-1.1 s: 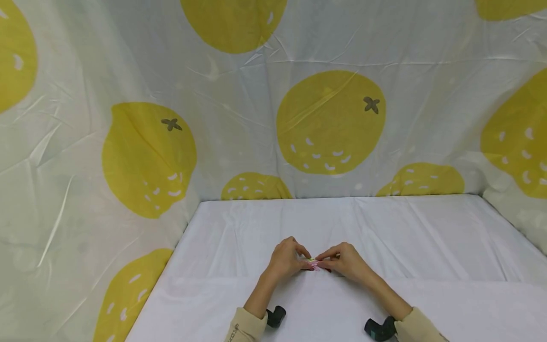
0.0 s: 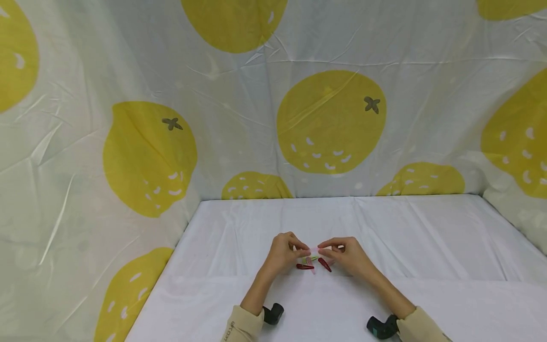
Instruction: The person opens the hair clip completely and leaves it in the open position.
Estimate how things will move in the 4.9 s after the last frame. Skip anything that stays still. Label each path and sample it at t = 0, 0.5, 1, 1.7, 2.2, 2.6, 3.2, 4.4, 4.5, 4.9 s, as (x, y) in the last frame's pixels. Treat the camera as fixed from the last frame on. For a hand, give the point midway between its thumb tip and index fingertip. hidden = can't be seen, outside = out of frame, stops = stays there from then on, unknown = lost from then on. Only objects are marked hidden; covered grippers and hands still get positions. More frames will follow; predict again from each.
pink hair clip: (314, 250) (313, 248) (314, 251) (318, 247) (313, 245) (315, 242) (314, 242) (315, 242) (315, 240) (317, 229)
left hand: (304, 253) (304, 252) (307, 255) (313, 248) (308, 245) (305, 241) (304, 243) (303, 241) (304, 241) (306, 229)
right hand: (313, 252) (314, 249) (312, 254) (307, 258) (313, 252) (316, 247) (316, 244) (317, 242) (318, 241) (319, 228)

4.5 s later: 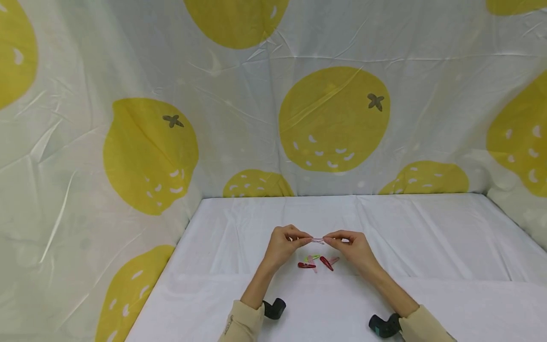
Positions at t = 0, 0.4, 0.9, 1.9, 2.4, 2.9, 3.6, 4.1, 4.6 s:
pink hair clip: (317, 239) (320, 228) (318, 221) (317, 225) stops
red hair clip: (327, 263) (327, 263) (327, 263) (327, 263) (327, 263) (327, 263) (319, 257) (319, 248) (319, 242)
left hand: (306, 240) (308, 227) (307, 220) (305, 223) (305, 235) (306, 250) (311, 258) (310, 249) (311, 243)
right hand: (320, 240) (321, 227) (320, 221) (319, 225) (321, 233) (323, 259) (320, 261) (322, 251) (323, 246)

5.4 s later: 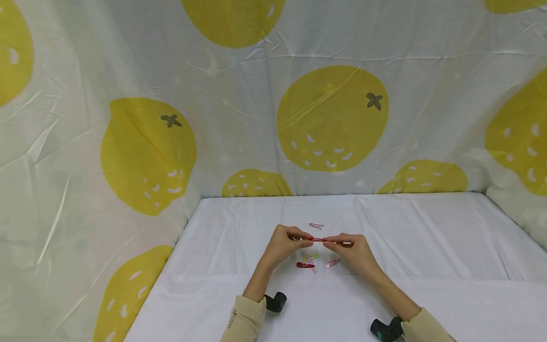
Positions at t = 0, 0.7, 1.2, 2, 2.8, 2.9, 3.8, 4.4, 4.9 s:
left hand: (308, 242) (308, 241) (308, 243) (307, 240) (308, 240) (308, 240) (306, 240) (305, 230) (305, 229)
right hand: (319, 244) (320, 243) (320, 244) (319, 243) (321, 243) (320, 243) (320, 240) (319, 233) (319, 231)

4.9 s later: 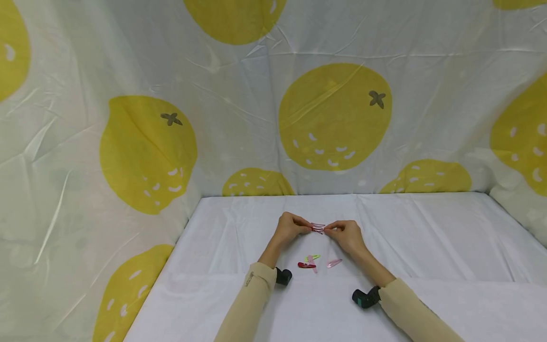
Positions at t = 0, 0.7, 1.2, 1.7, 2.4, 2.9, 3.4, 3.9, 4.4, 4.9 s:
light pink hair clip: (313, 265) (313, 265) (313, 265) (313, 265) (313, 265) (312, 263) (313, 263) (312, 263) (311, 262) (311, 254)
left hand: (306, 229) (305, 229) (301, 230) (300, 244) (303, 259) (305, 259) (307, 260) (303, 259) (301, 260) (302, 253)
right hand: (320, 231) (320, 231) (322, 232) (323, 244) (313, 261) (313, 266) (312, 267) (312, 268) (311, 269) (313, 259)

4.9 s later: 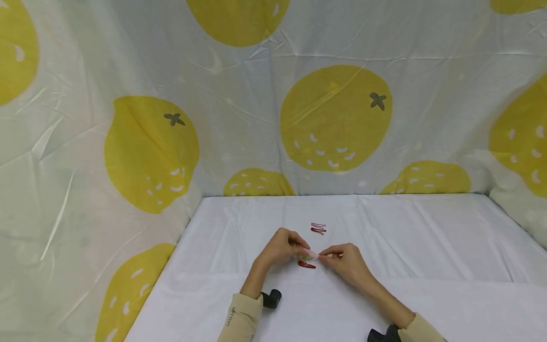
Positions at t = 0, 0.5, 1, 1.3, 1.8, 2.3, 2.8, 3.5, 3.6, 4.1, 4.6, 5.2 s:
light pink hair clip: (312, 254) (315, 242) (316, 239) stops
left hand: (303, 252) (304, 242) (305, 239) (307, 241) stops
right hand: (313, 259) (315, 247) (318, 242) (318, 245) (320, 247) (321, 245) (320, 246) (319, 242) stops

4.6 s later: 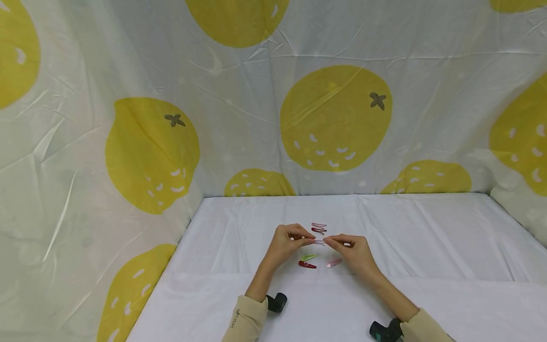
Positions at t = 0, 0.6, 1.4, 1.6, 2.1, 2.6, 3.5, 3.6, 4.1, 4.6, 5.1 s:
left hand: (310, 241) (309, 243) (307, 244) (306, 244) (308, 241) (308, 236) (306, 236) (304, 237) (302, 256) (301, 262) (304, 261)
right hand: (320, 241) (320, 241) (319, 244) (318, 244) (321, 242) (322, 236) (322, 236) (323, 236) (322, 250) (313, 258) (312, 262)

